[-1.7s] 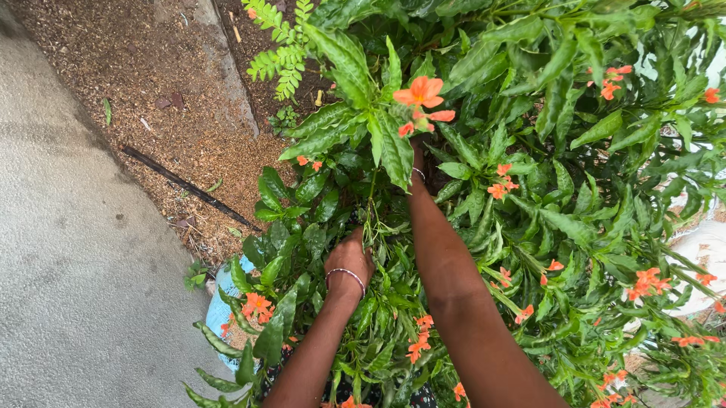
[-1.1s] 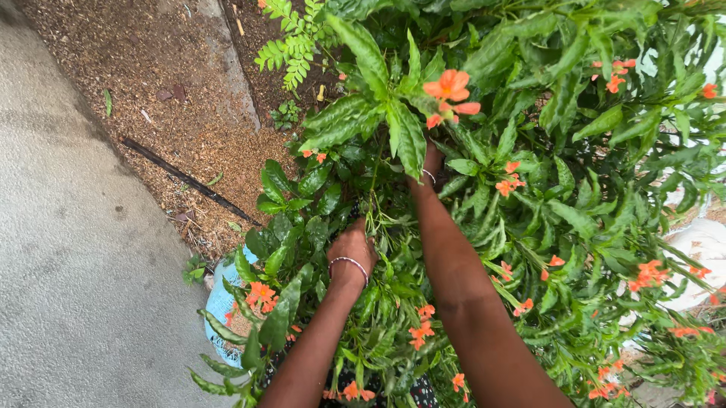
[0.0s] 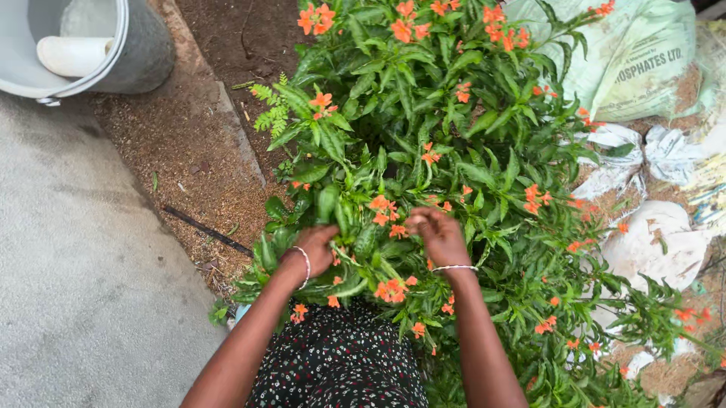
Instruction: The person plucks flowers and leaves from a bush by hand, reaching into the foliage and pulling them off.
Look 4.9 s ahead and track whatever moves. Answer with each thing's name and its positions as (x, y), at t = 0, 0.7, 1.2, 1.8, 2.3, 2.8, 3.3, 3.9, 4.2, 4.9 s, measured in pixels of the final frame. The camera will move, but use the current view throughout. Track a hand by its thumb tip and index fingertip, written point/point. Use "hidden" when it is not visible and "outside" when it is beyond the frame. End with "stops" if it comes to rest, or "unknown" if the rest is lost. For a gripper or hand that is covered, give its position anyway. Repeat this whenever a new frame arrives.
left hand: (330, 245)/(340, 228) (358, 214)/(380, 168) (269, 94)/(276, 89) (243, 114)/(246, 116) (222, 159)/(223, 165) (207, 187)/(210, 196) (227, 200)/(229, 211) (242, 199)/(242, 200) (265, 204)/(251, 192) (278, 159)/(210, 133)
right hand: (414, 218)/(409, 212) (440, 228)/(390, 217) (370, 251)/(362, 248) (369, 223)/(370, 219) (365, 168)/(361, 164) (299, 196)/(296, 194) (281, 179)/(294, 187) (299, 185)/(304, 188) (305, 183)/(305, 182) (289, 167)/(272, 126)

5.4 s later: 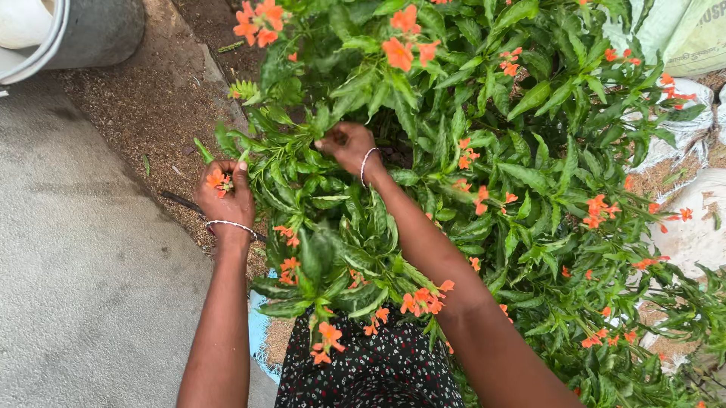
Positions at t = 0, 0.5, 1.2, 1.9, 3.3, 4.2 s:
leafy green sprig: hidden hidden hidden (442, 119) (444, 134) (434, 133)
left hand: (242, 162)/(238, 171) (261, 177)/(255, 181) (312, 167)/(296, 163) (397, 124)/(394, 112) (369, 142)/(369, 140) (380, 134)/(366, 111)
right hand: (330, 141)/(334, 138) (340, 131)/(341, 115) (345, 165)/(327, 134) (456, 116)/(451, 106) (452, 134)/(448, 124) (438, 136)/(434, 125)

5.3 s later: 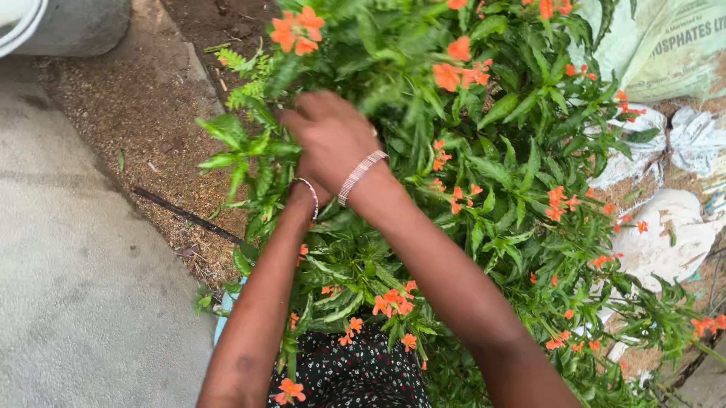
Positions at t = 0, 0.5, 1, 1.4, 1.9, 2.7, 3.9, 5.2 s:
left hand: (347, 176)/(346, 156) (341, 199)/(341, 187) (364, 223)/(368, 143) (361, 263)/(392, 210) (346, 268)/(366, 234) (349, 262)/(378, 209) (337, 224)/(356, 177) (362, 229)/(355, 207)
right hand: (306, 145)/(292, 128) (413, 149)/(433, 112) (398, 218)/(415, 184) (375, 181)/(376, 178) (329, 212)/(327, 206) (328, 141)/(336, 136) (426, 173)/(435, 149) (381, 152)/(375, 146)

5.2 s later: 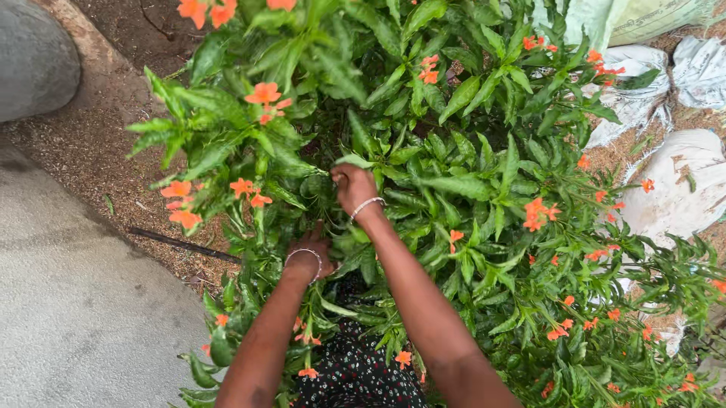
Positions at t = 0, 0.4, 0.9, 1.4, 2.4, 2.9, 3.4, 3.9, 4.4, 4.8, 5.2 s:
left hand: (336, 265)/(328, 239) (335, 255)/(331, 243) (307, 181)/(307, 174) (315, 182)/(314, 177) (267, 157)/(261, 154) (248, 150)/(241, 141) (228, 138)/(222, 122) (182, 269)/(156, 234) (238, 333)/(243, 304) (224, 316)/(225, 294) (273, 304)/(272, 282)
right hand: (342, 178)/(334, 172) (325, 199)/(322, 181) (351, 194)/(343, 193) (349, 195)/(340, 191) (348, 194)/(338, 192) (359, 198)/(351, 198) (354, 213)/(348, 197) (363, 310)/(362, 296) (327, 322)/(301, 292) (412, 302)/(405, 264) (413, 302)/(403, 269)

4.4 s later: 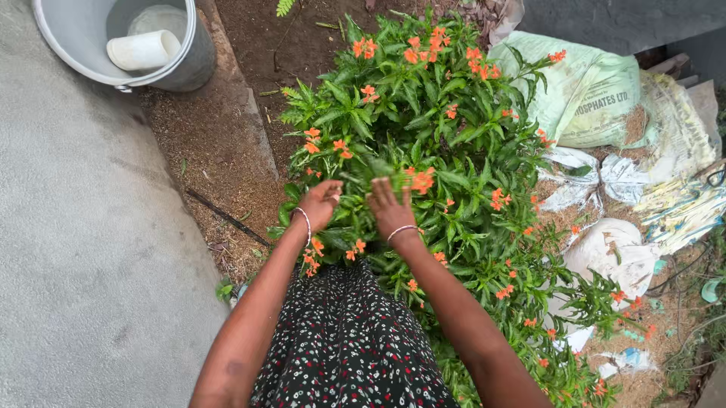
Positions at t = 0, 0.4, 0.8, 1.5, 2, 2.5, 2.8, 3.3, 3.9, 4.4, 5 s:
leafy green sprig: hidden (418, 194) (421, 198) (414, 213) (409, 212) (408, 215) (407, 212) (406, 211) (400, 211) (383, 214) (389, 209)
left hand: (337, 197)/(342, 181) (316, 203)/(317, 192) (355, 192)/(353, 182) (395, 217)/(402, 205) (377, 204)/(372, 199) (367, 202)/(360, 200) (376, 206)/(364, 198) (383, 200)/(366, 194) (351, 177)/(363, 169) (328, 187)/(331, 185) (346, 202)/(344, 197)
right hand: (384, 212)/(369, 194) (433, 225)/(429, 201) (433, 229)/(427, 208) (421, 229)/(423, 205) (424, 230)/(428, 214) (422, 227)/(426, 212) (421, 226)/(425, 212) (419, 222)/(423, 207) (415, 220)/(417, 210) (397, 220)/(396, 212) (398, 221)/(402, 211)

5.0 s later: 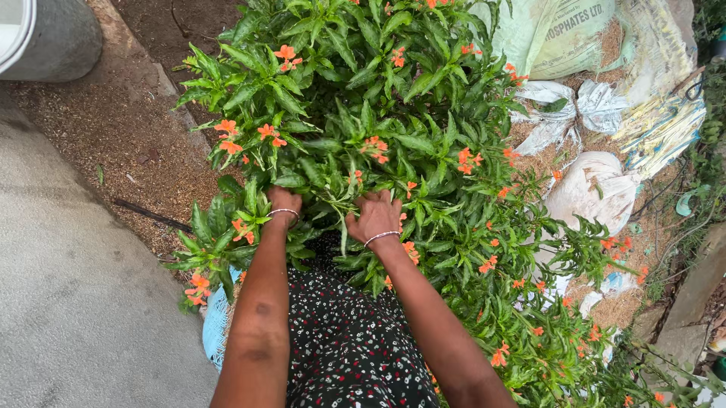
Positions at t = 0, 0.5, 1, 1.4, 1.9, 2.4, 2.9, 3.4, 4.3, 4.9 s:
left hand: (296, 190)/(294, 183) (308, 183)/(304, 180) (328, 170)/(326, 167) (339, 163)/(337, 159) (341, 202)/(346, 197) (284, 217)/(286, 221) (299, 252)/(298, 229) (302, 239)/(308, 222) (281, 212)/(281, 206) (267, 258)/(264, 221)
right hand: (353, 217)/(357, 203) (351, 218)/(358, 211) (352, 219)/(356, 213) (356, 225)/(361, 218) (352, 205)/(366, 179) (340, 233)/(320, 218) (367, 236)/(369, 225) (364, 210)/(367, 201) (363, 214)/(354, 207) (332, 209)/(331, 206)

